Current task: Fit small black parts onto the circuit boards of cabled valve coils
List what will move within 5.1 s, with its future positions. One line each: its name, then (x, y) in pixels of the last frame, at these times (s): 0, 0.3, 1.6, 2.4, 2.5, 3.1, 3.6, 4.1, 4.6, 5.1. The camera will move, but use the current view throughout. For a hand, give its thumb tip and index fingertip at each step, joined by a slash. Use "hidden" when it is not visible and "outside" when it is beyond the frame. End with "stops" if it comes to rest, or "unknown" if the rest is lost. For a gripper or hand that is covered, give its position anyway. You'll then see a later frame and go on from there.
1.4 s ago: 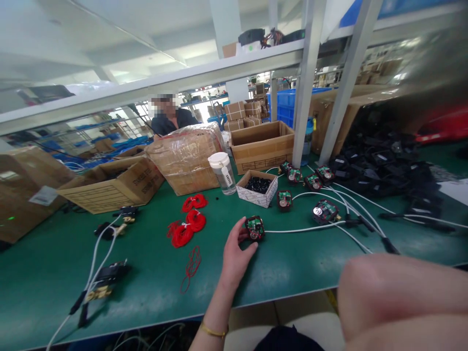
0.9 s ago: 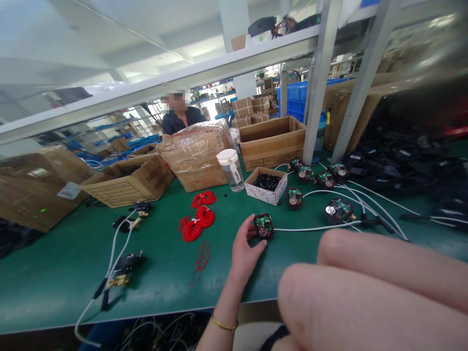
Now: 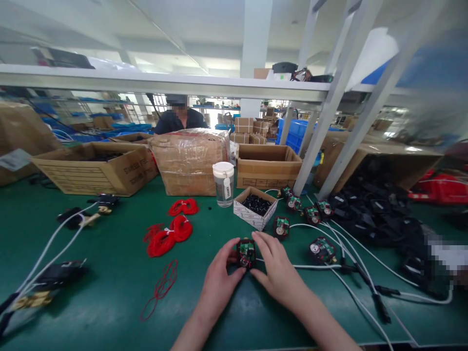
small black part: hidden hidden hidden (264, 239) (264, 240) (267, 248) (268, 256) (265, 256) (249, 254) (248, 253)
right hand: (258, 268)/(252, 235) (254, 266)/(244, 238) (249, 204)/(253, 200) (267, 237)/(262, 236) (268, 239)/(263, 239) (273, 245)/(264, 246) (273, 246)/(265, 253) (266, 255)/(262, 254) (250, 255)/(249, 255) (250, 254)/(250, 258)

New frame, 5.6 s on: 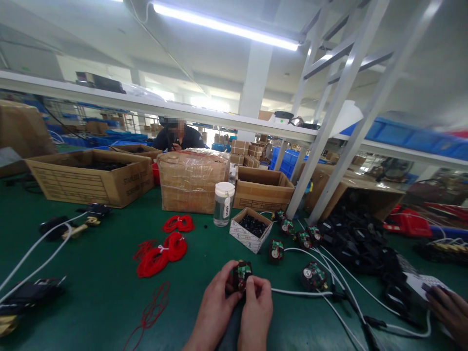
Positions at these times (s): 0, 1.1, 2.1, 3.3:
valve coil with green circuit board and white cable: (242, 276) (242, 277) (242, 276) (258, 265)
left hand: (235, 298)/(237, 264) (236, 297)/(237, 265) (236, 299)/(237, 265) (254, 278)/(252, 252)
right hand: (251, 277)/(250, 282) (252, 278)/(251, 282) (252, 279)/(249, 284) (285, 300)/(279, 290)

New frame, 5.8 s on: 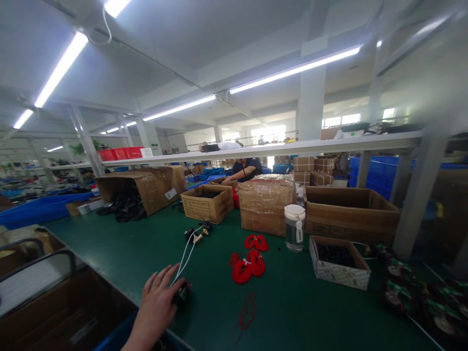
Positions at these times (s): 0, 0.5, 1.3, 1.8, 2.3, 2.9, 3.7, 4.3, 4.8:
valve coil with green circuit board and white cable: (181, 291) (224, 295) (304, 303) (314, 326) (333, 331) (329, 324) (324, 325) stops

